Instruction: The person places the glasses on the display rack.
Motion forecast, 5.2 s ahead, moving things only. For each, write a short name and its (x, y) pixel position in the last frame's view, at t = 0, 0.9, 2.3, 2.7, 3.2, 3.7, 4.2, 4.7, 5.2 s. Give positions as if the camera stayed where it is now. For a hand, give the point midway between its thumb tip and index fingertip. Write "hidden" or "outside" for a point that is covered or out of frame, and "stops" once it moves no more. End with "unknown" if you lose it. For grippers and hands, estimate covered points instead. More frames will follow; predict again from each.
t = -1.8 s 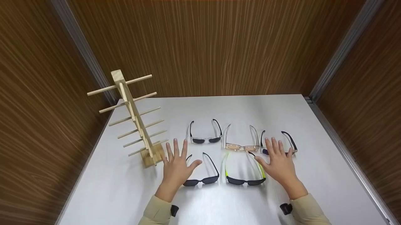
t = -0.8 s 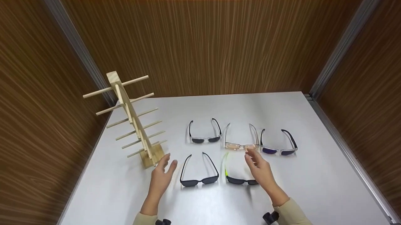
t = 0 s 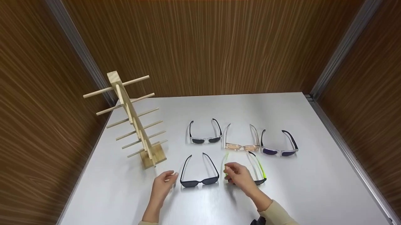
black sunglasses: (200, 181) (197, 182) (185, 179) (180, 179) (175, 180) (166, 178) (157, 170) (153, 165) (153, 163)
left hand: (179, 171) (185, 178) (172, 179) (166, 177) (162, 179) (151, 180) (142, 173) (138, 166) (138, 163)
right hand: (228, 165) (218, 173) (205, 166) (201, 165) (194, 166) (185, 163) (177, 157) (173, 151) (172, 151)

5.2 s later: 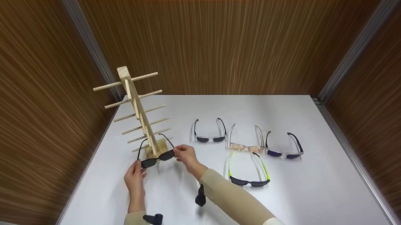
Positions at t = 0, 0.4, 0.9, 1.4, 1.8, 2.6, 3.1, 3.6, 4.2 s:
left hand: (143, 159) (143, 159) (143, 160) (144, 164) (148, 170) (163, 170) (174, 168) (183, 167) (192, 166)
right hand: (177, 148) (178, 149) (179, 151) (182, 155) (183, 159) (194, 159) (202, 159) (214, 158) (236, 158)

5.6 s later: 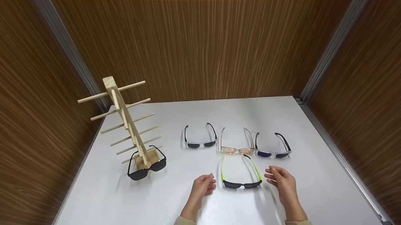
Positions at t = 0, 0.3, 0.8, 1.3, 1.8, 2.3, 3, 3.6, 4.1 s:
sunglasses with neon yellow arms: (242, 184) (242, 184) (243, 185) (243, 184) (240, 180) (235, 178) (227, 179) (217, 179) (210, 178)
left hand: (216, 174) (221, 176) (227, 177) (228, 178) (225, 174) (220, 172) (212, 173) (203, 174) (195, 174)
right hand: (273, 165) (271, 171) (266, 177) (263, 177) (261, 174) (255, 172) (247, 170) (237, 168) (229, 165)

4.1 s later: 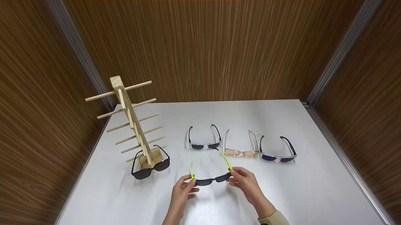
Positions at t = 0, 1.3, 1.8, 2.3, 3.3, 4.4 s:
sunglasses with neon yellow arms: (213, 179) (188, 175) (175, 174) (164, 171) (153, 161) (149, 160)
left hand: (198, 175) (170, 174) (156, 176) (144, 171) (134, 161) (133, 159)
right hand: (233, 167) (207, 161) (194, 159) (183, 157) (174, 149) (170, 148)

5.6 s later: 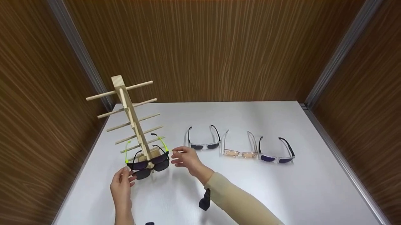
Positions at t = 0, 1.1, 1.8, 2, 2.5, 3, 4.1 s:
left hand: (130, 165) (142, 174) (157, 179) (163, 180) (176, 177) (186, 170) (193, 150)
right hand: (176, 150) (190, 157) (200, 163) (204, 162) (213, 164) (218, 161) (222, 145)

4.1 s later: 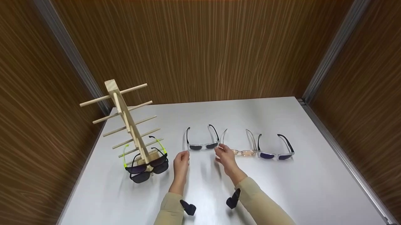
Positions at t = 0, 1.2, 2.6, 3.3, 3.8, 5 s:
clear-framed sunglasses with gray lenses: (204, 146) (204, 146) (201, 145) (202, 145) (204, 151) (198, 158)
left hand: (192, 150) (191, 142) (190, 141) (191, 141) (191, 147) (184, 157)

